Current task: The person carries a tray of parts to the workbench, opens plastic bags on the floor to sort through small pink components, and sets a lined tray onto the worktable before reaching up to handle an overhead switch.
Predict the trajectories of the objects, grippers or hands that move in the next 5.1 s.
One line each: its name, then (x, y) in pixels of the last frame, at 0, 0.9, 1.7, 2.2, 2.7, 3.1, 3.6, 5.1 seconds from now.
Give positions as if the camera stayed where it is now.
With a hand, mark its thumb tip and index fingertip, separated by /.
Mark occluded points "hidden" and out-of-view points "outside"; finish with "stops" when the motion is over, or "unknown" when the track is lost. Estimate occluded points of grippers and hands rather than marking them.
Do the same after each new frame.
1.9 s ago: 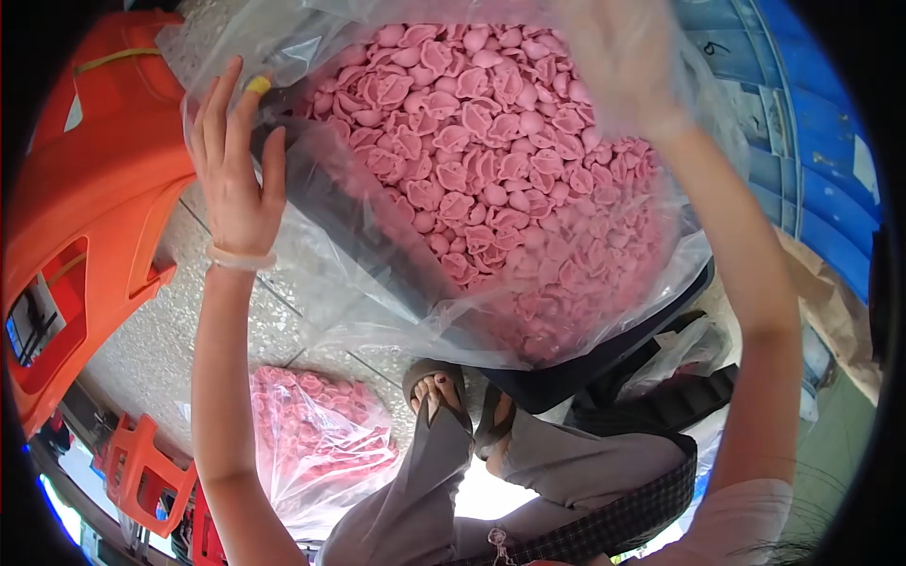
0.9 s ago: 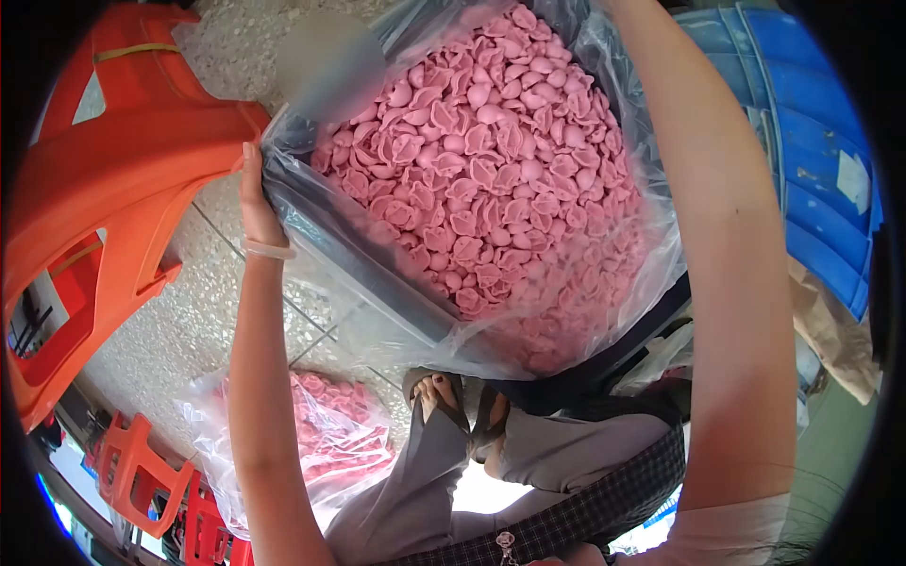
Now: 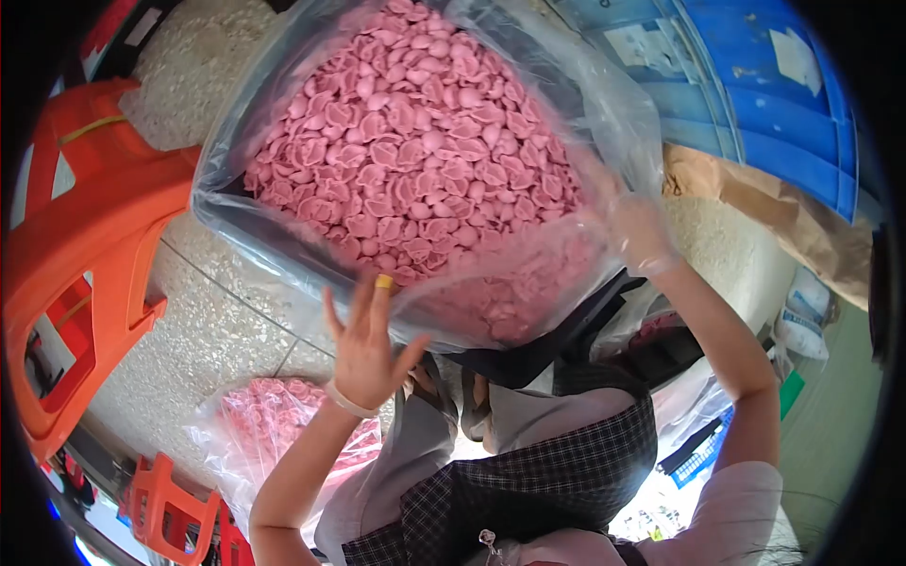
clear plastic crate liner with pink parts: (418, 163) (437, 176) (430, 194) stops
handful of pink plastic parts: hidden hidden hidden (482, 277) (436, 240) (437, 239) hidden hidden
handful of pink plastic parts: hidden hidden hidden (553, 276) (583, 255) (578, 251) hidden hidden
left hand: (417, 334)/(393, 279) (503, 414)/(521, 381) (491, 306)/(496, 260) (489, 293)/(488, 274) (420, 213)/(444, 209) (422, 215)/(424, 182) (392, 169)/(373, 132) (437, 245)/(466, 227)
right hand: (583, 214)/(587, 171) (661, 265)/(657, 230) (519, 300)/(514, 247) (551, 293)/(545, 276) (586, 233)/(571, 227) (593, 231)/(579, 219) (510, 191)/(505, 168) (538, 240)/(517, 219)

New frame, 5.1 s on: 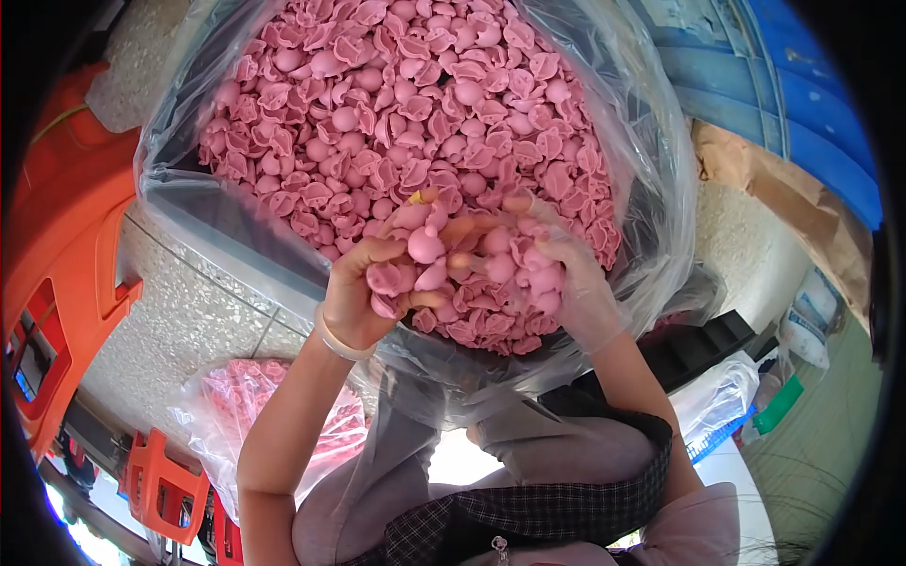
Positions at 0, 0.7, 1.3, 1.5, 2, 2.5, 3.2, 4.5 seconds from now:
handful of pink plastic parts: (411, 258) (381, 253) (391, 258) (391, 262) (389, 261) (389, 260) (389, 263) hidden
left hand: (389, 234)/(439, 206) (341, 241)/(408, 187) (349, 239)/(422, 189) (350, 243)/(423, 185) (346, 242)/(418, 188) (344, 233)/(421, 188) (345, 227)/(419, 182) (361, 415)/(387, 352)
right hand: (540, 231)/(513, 197) (559, 227)/(516, 208) (592, 228)/(507, 196) (594, 232)/(505, 199) (588, 227)/(502, 189) (588, 219)/(505, 191) (599, 223)/(517, 186) (482, 223)/(478, 206)

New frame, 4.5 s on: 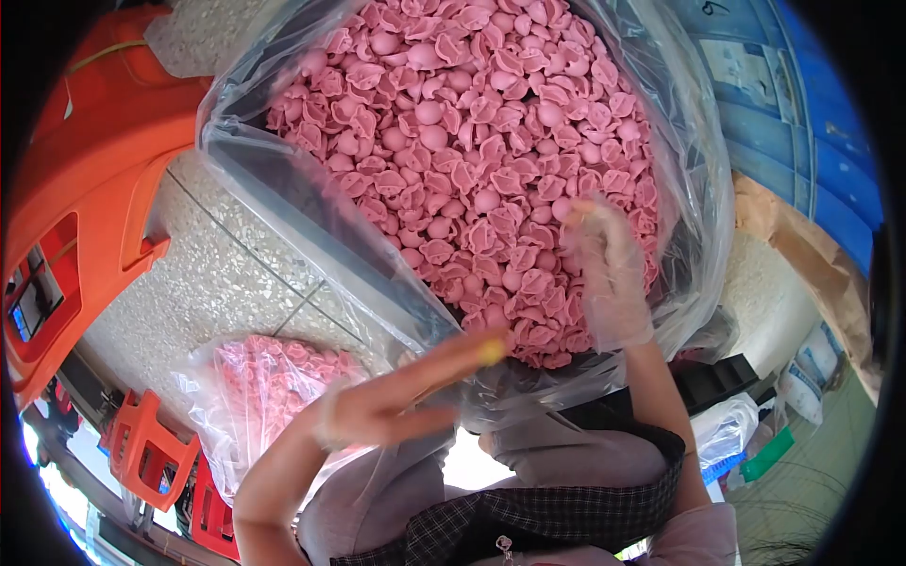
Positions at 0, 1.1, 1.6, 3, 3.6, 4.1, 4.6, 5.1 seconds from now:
small pink shell-shaped part: hidden (468, 213) (421, 252) (416, 251) (426, 256) (436, 259) (425, 253) (423, 253)
left hand: (447, 398)/(496, 334) (333, 562)/(297, 508) (327, 556)/(299, 522) (309, 536)/(301, 522) (310, 538)/(297, 525) (310, 540)/(298, 524) (309, 537)/(302, 522) (309, 529)/(300, 519)
right hand: (583, 231)/(581, 216) (458, 236)/(445, 196) (425, 285)/(416, 190) (421, 288)/(412, 201) (421, 295)/(418, 235) (422, 294)/(436, 217) (416, 291)/(417, 223) (413, 289)/(414, 225)

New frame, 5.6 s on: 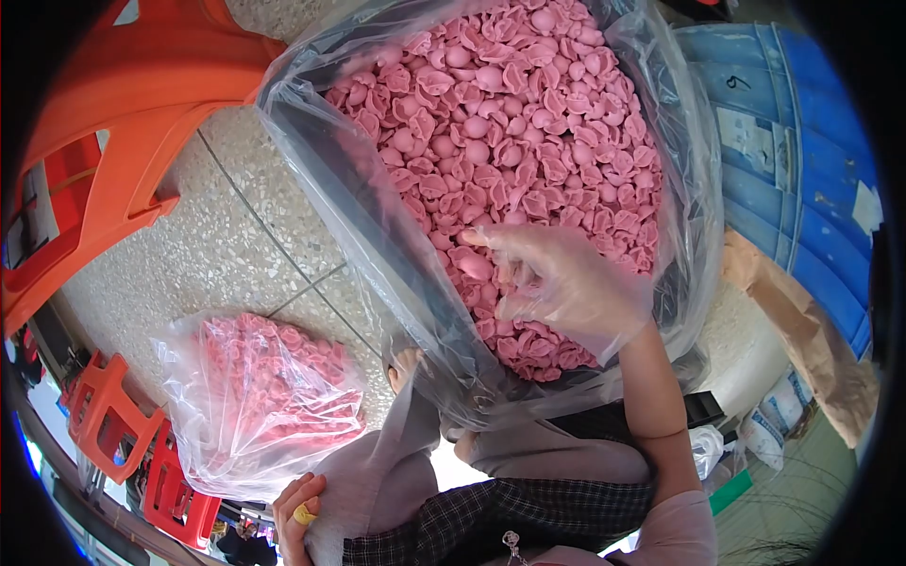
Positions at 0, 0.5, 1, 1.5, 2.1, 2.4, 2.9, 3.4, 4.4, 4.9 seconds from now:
clear plastic bag of pink parts: (265, 399) (265, 399) (265, 399) (265, 399) (265, 399) (265, 399) (276, 462) (300, 457) (275, 413) (272, 431)
right hand: (509, 301)/(490, 255) (442, 101)/(431, 75) (480, 164)/(504, 164) (415, 284)/(403, 257) outside outside outside (288, 563)/(266, 558) (257, 475)/(248, 471) (254, 456)/(251, 451)

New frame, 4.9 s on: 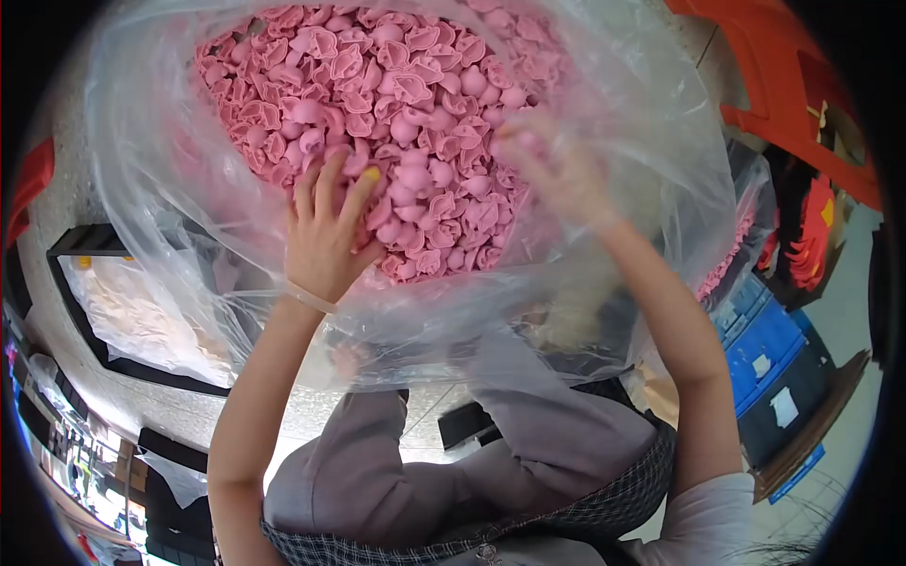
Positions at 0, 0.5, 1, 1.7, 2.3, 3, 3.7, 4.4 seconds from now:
clear plastic bag of pink parts: (396, 149) (396, 149) (396, 149) (396, 149) (396, 149) (647, 327) (589, 451) (631, 545)
handful of pink plastic parts: hidden (507, 183) (459, 212) (455, 207) hidden hidden hidden hidden
left hand: (372, 232)/(376, 174) (348, 262)/(370, 273) (335, 278)/(409, 238) (306, 243)/(399, 216) (190, 203)/(80, 167) outside unknown
right hand: (504, 149)/(504, 135) (501, 148)/(481, 134) (466, 170)/(427, 165) (483, 156)/(421, 157) (681, 217)/(752, 186) outside outside outside

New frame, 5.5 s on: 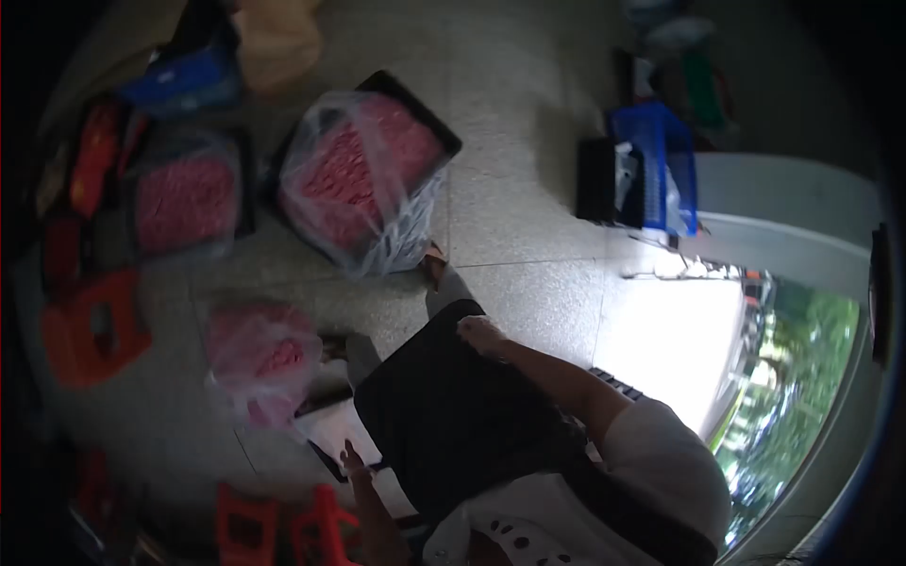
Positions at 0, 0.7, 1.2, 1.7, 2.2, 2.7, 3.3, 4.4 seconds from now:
left hand: (344, 437)/(349, 442) (498, 462)/(484, 474) (524, 534)/(521, 528) (512, 565)/(509, 560) outside outside outside outside
right hand: (459, 328)/(460, 330) (533, 292)/(532, 291) (494, 497)/(498, 494) (501, 498)/(504, 492) (465, 519)/(466, 514) outside outside outside

